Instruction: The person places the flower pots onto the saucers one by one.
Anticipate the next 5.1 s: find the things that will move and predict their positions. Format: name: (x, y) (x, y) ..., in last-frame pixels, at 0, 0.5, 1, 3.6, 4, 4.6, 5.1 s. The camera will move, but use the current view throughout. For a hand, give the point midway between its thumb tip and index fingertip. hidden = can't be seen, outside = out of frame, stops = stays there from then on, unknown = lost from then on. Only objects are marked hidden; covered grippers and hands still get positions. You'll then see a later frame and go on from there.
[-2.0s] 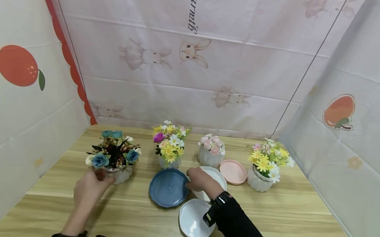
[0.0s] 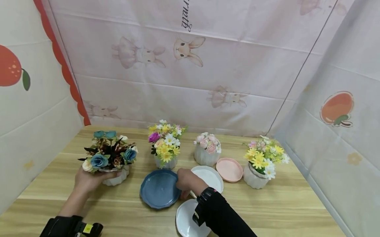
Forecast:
white pot with blue roses: (112, 161) (113, 161) (129, 166) (155, 175) (152, 174) (140, 173) (130, 171)
blue saucer: (160, 189) (160, 189) (160, 188) (159, 199) (155, 200) (144, 198) (135, 196)
left hand: (107, 162) (109, 163) (129, 166) (152, 180) (149, 178) (137, 176) (127, 176)
right hand: (178, 184) (177, 184) (177, 183) (174, 185) (168, 183) unknown

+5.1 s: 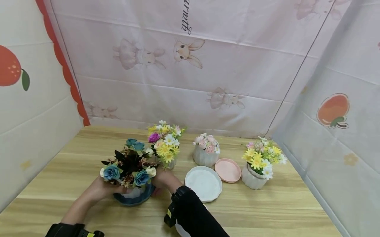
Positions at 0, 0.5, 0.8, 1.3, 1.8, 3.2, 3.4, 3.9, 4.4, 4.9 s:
white pot with blue roses: (129, 170) (124, 169) (120, 167) (117, 166) stops
blue saucer: (134, 196) (129, 195) (125, 193) (122, 191) (122, 191) (107, 189) stops
left hand: (127, 175) (122, 173) (117, 171) (112, 169) (112, 168) (104, 188) (105, 192) (112, 197) (124, 197) (134, 196)
right hand: (152, 182) (148, 179) (144, 182) (141, 185) (140, 186) (143, 191) (148, 191) (159, 191) (165, 187) (169, 190)

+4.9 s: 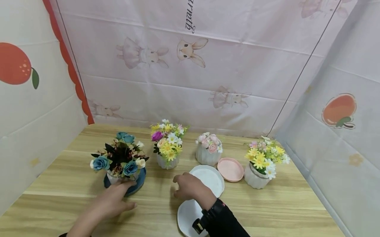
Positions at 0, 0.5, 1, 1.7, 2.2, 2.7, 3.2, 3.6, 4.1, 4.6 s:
smooth white saucer: (190, 217) (190, 217) (190, 217) (190, 217) (190, 217) (197, 218) stops
left hand: (137, 194) (146, 187) (154, 176) (157, 161) (156, 155) (158, 152) (160, 147) stops
right hand: (171, 188) (170, 197) (174, 201) (180, 201) (192, 198) (203, 205) (209, 208) stops

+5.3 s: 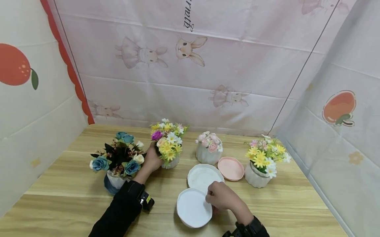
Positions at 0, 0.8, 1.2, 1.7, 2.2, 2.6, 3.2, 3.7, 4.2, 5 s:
smooth white saucer: (194, 208) (187, 193) (176, 186) (169, 181) (167, 181) (165, 182) (165, 182) (165, 182) (165, 181) (166, 189)
white pot with yellow, white and magenta flowers: (168, 144) (168, 144) (169, 144) (168, 144) (169, 144) (168, 144) (168, 144) (168, 142) (169, 142) (166, 161)
left hand: (161, 146) (161, 147) (161, 147) (162, 147) (162, 146) (162, 146) (162, 147) (159, 145) (155, 147) (147, 162)
right hand: (206, 200) (200, 189) (189, 183) (183, 180) (179, 181) stops

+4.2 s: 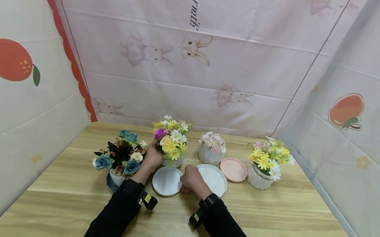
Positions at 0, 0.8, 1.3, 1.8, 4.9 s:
smooth white saucer: (167, 181) (168, 188) (171, 190) (172, 191) (167, 173)
white pot with yellow, white and magenta flowers: (172, 142) (169, 161) (167, 165) (168, 166) (166, 149)
left hand: (157, 147) (149, 162) (154, 165) (160, 167) (154, 155)
right hand: (181, 181) (179, 180) (180, 181) (181, 181) (177, 170)

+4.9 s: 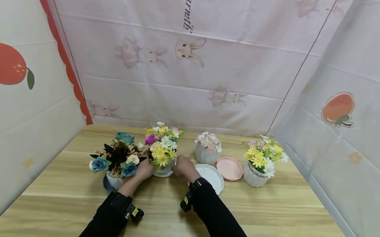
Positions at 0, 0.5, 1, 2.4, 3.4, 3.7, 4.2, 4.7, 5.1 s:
left hand: (151, 156) (154, 167) (155, 178) (176, 185) (186, 177) (185, 176) (185, 174) (186, 176) (187, 179)
right hand: (174, 170) (176, 172) (176, 177) (201, 169) (212, 156) (212, 150) (209, 148) stops

